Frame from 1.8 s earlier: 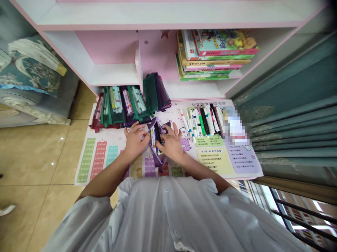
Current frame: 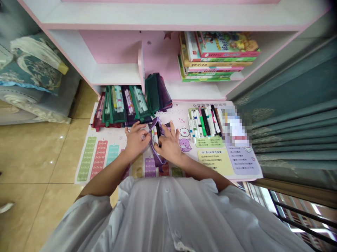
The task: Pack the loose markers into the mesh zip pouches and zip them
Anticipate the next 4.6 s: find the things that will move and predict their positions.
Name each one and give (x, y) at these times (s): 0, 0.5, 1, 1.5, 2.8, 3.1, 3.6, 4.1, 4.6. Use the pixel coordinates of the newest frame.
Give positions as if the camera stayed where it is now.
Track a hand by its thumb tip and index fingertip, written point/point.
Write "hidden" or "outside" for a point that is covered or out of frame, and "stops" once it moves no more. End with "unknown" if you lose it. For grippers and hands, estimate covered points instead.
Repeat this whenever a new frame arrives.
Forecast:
purple mesh zip pouch: (157, 142) (158, 141) (158, 142) (159, 136) (155, 132) stops
left hand: (148, 134)/(148, 138) (147, 135)/(148, 137) (146, 136)/(148, 137) (155, 151)/(149, 137) (179, 137)/(171, 134) (176, 136)/(169, 137) (171, 134)/(169, 138) (170, 135)/(168, 137) (172, 137)/(170, 138)
right hand: (156, 143)/(159, 145) (169, 123)/(163, 118) (163, 123)/(158, 123) (171, 129)/(171, 130) (175, 135)/(173, 135) stops

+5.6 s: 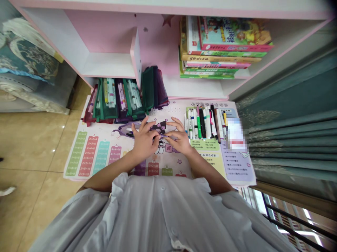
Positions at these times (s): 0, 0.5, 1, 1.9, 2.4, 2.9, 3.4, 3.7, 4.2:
purple mesh zip pouch: (144, 131) (144, 131) (145, 131) (145, 133) (146, 133) (147, 133) (150, 132) stops
left hand: (158, 136)/(157, 139) (156, 135)/(156, 138) (155, 134)/(154, 138) (153, 133)/(152, 137) (151, 133)/(151, 137) (150, 133)/(150, 136) (148, 131)/(148, 134) (146, 130)/(146, 134) (145, 130)/(144, 133)
right hand: (164, 137)/(165, 137) (164, 137)/(165, 137) (165, 136)/(165, 136) (166, 136)/(167, 138) (167, 136)/(167, 138) (168, 135)/(169, 138) (171, 134)/(172, 136) stops

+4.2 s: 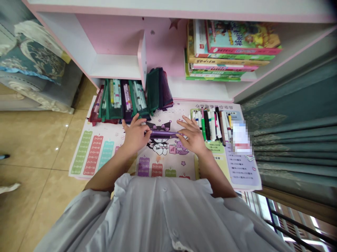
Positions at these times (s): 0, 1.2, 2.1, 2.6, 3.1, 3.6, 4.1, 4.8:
purple mesh zip pouch: (155, 133) (155, 133) (156, 132) (156, 132) (156, 132) (155, 131) (156, 132) (152, 145)
left hand: (149, 131)/(149, 134) (143, 129)/(144, 132) (138, 127)/(139, 129) (135, 126)/(136, 128) (132, 124)/(133, 127) (130, 124)/(131, 127) (137, 130)/(138, 125) (136, 135)/(137, 139)

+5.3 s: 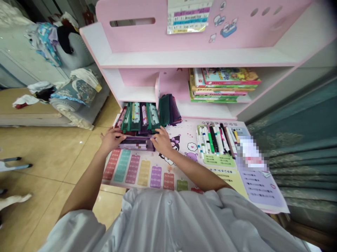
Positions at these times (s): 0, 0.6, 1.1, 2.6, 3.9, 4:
purple mesh zip pouch: (135, 143) (134, 141) (130, 139) stops
green mesh zip pouch: (164, 110) (164, 110) (165, 111) (176, 151) (174, 148) (175, 148)
left hand: (124, 136)/(125, 137) (125, 135)/(124, 136) (141, 126)/(141, 126) (166, 150)/(164, 154) (159, 147)/(156, 146) (159, 147)/(156, 147)
right hand: (151, 138)/(152, 140) (149, 138)/(151, 138) (165, 121)/(169, 124) (174, 155)/(175, 149) (176, 149)/(175, 149) (176, 148)/(175, 148)

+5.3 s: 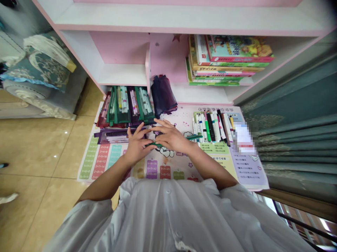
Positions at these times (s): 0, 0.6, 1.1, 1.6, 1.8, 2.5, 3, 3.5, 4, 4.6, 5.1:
right hand: (156, 141)/(155, 144) (156, 143)/(156, 144) (158, 142)/(158, 145) (159, 142)/(160, 146) (160, 142)/(160, 146) (162, 142)/(161, 146) (163, 141)/(163, 145) (165, 141)/(164, 144) (167, 141)/(166, 144) (170, 140)/(170, 144) (172, 140)/(173, 144)

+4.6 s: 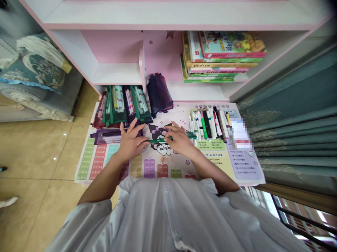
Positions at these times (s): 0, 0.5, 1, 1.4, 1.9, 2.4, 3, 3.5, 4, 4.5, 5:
right hand: (166, 139)/(166, 143) (169, 138)/(169, 143) (172, 138)/(172, 142) (174, 137)/(175, 140) (177, 135)/(178, 139) (181, 134)/(180, 138) (185, 133)/(185, 137) (188, 132)/(187, 136) (191, 131)/(190, 135) (194, 130)/(193, 135) (195, 130)/(194, 134)

